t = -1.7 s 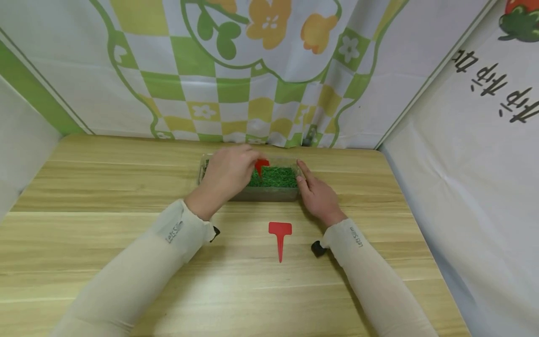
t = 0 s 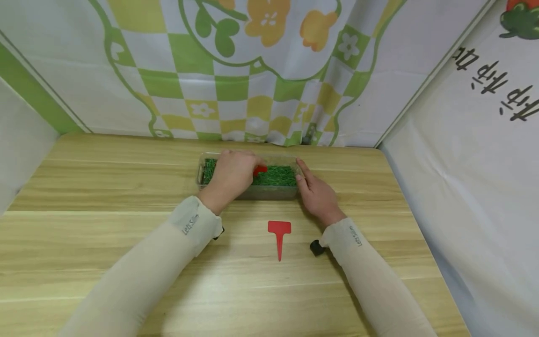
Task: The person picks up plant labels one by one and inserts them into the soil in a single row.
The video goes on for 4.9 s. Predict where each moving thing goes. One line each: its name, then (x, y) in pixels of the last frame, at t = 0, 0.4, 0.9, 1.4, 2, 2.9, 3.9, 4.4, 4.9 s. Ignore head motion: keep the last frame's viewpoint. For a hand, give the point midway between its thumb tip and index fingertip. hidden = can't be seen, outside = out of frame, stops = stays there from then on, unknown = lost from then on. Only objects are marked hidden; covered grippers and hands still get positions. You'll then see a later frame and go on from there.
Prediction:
left hand: (250, 169) (251, 168) (257, 173) (269, 198) (278, 210) (279, 233) (281, 236) (280, 239) (279, 240)

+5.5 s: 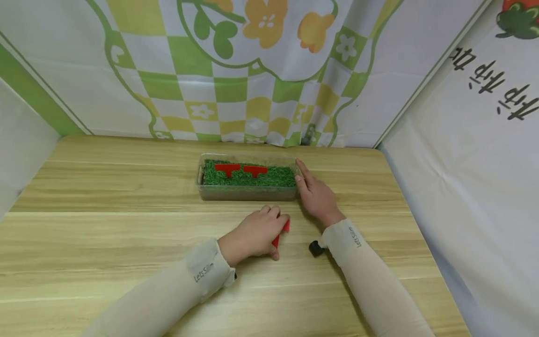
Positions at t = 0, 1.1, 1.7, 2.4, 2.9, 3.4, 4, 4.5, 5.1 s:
red T-shaped plant label: (279, 234) (278, 234) (277, 232) (277, 223) (276, 196) (279, 173) (279, 163) (281, 166) (283, 167)
left hand: (276, 237) (277, 227) (275, 222) (276, 215) (274, 190) (276, 167) (276, 157) (279, 159) (279, 160)

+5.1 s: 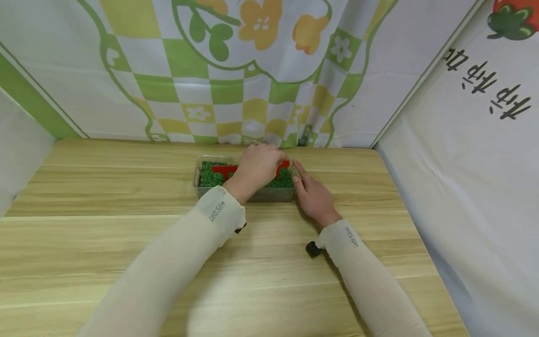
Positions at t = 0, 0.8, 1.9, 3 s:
left hand: (276, 161) (273, 163) (272, 166) (262, 158)

